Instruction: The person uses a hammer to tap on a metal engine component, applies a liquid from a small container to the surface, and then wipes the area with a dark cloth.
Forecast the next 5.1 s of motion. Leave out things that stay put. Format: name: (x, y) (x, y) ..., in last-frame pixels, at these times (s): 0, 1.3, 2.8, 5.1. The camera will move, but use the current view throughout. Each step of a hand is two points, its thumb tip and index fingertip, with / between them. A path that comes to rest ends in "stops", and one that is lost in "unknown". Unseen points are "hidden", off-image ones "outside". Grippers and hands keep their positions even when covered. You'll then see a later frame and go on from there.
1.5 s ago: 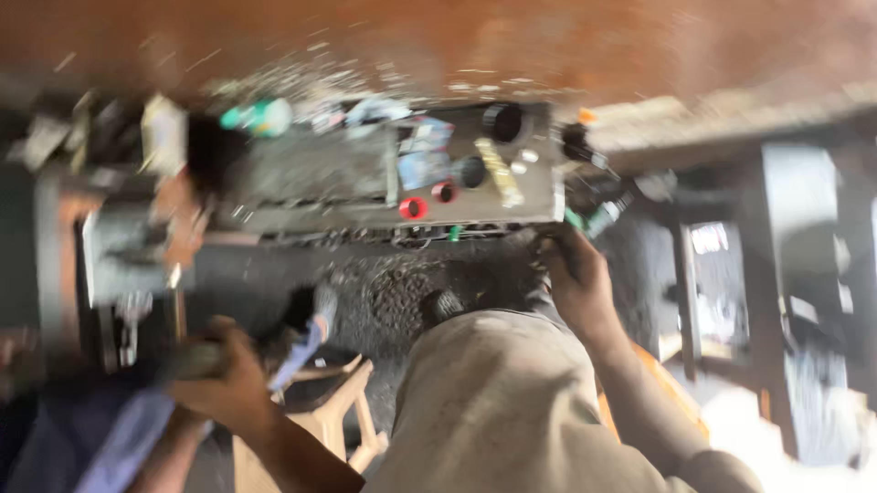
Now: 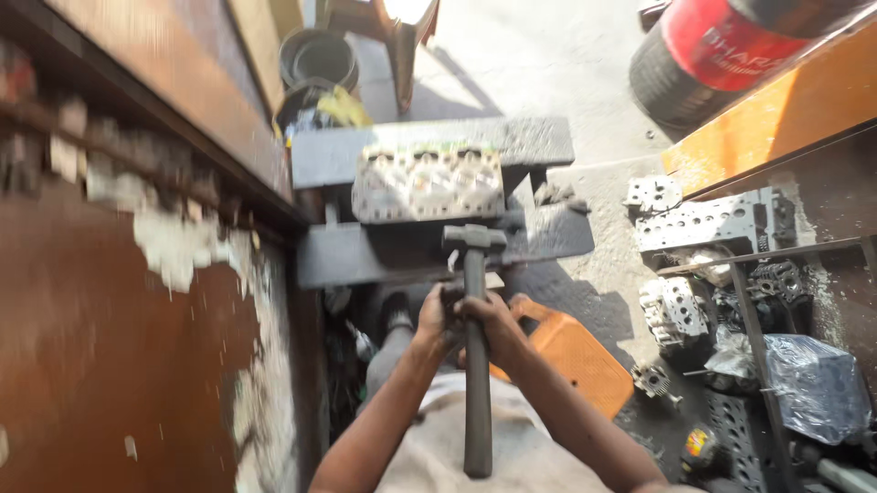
hammer with dark handle: (476, 336) (480, 251) (457, 194) (462, 181)
small metal punch: (451, 294) (402, 181) (405, 180) hidden
left hand: (446, 280)/(457, 282) (409, 177)/(407, 176) (398, 184)/(406, 175) (417, 180)/(419, 182)
right hand: (461, 302)/(453, 303) (474, 256)/(472, 231) (464, 213)/(457, 185) (470, 203)/(465, 174)

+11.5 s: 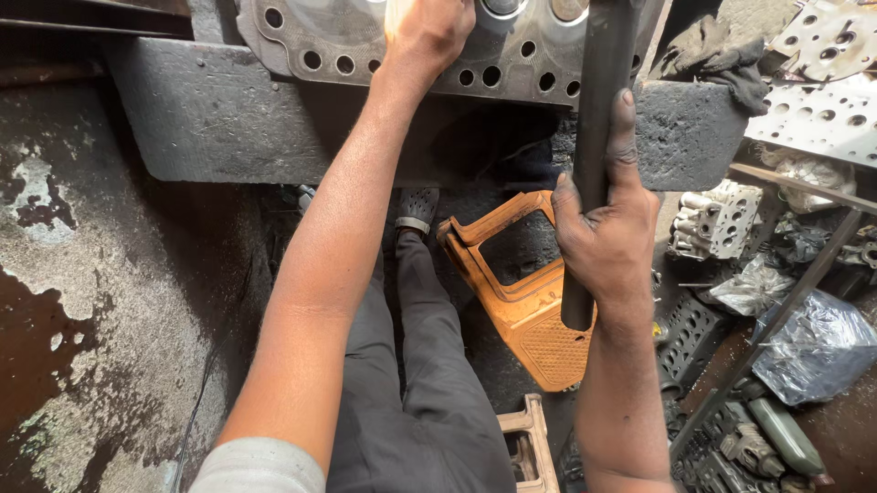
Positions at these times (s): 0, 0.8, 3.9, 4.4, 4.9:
hammer with dark handle: (593, 137) (555, 129) (662, 160) (664, 174) (647, 158)
right hand: (564, 181)/(632, 106) (538, 165)/(581, 76) (621, 195)/(711, 136) (622, 215)/(702, 152) (607, 199)/(683, 136)

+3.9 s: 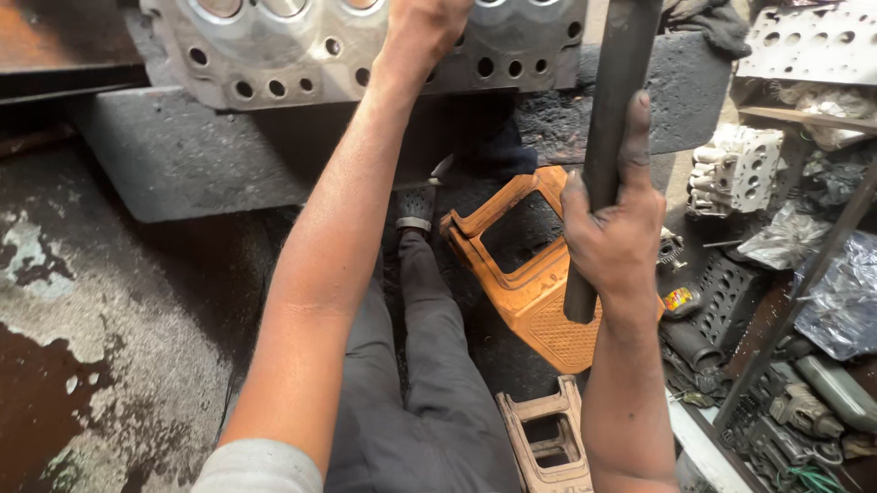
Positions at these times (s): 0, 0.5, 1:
right hand: (575, 178)/(650, 106) (579, 199)/(648, 123) (560, 184)/(620, 110)

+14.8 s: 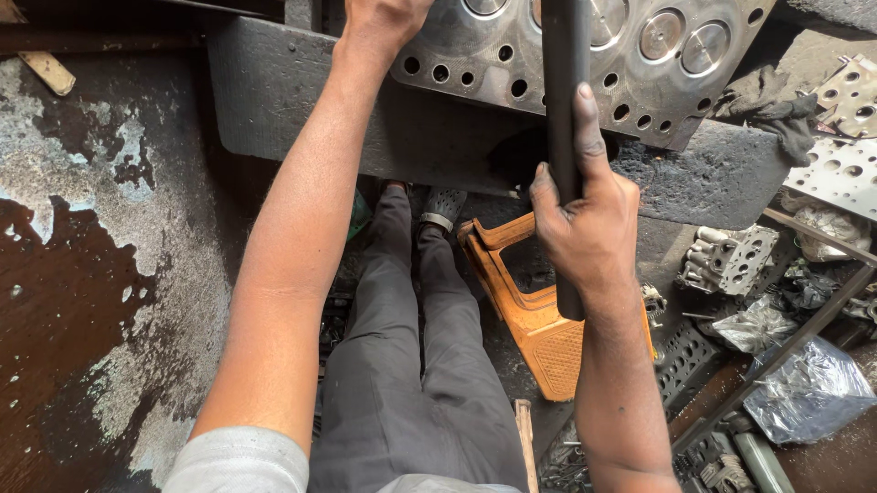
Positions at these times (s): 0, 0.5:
hammer with dark handle: (566, 123) (520, 106)
right hand: (544, 171)/(593, 92) (507, 151)/(536, 59)

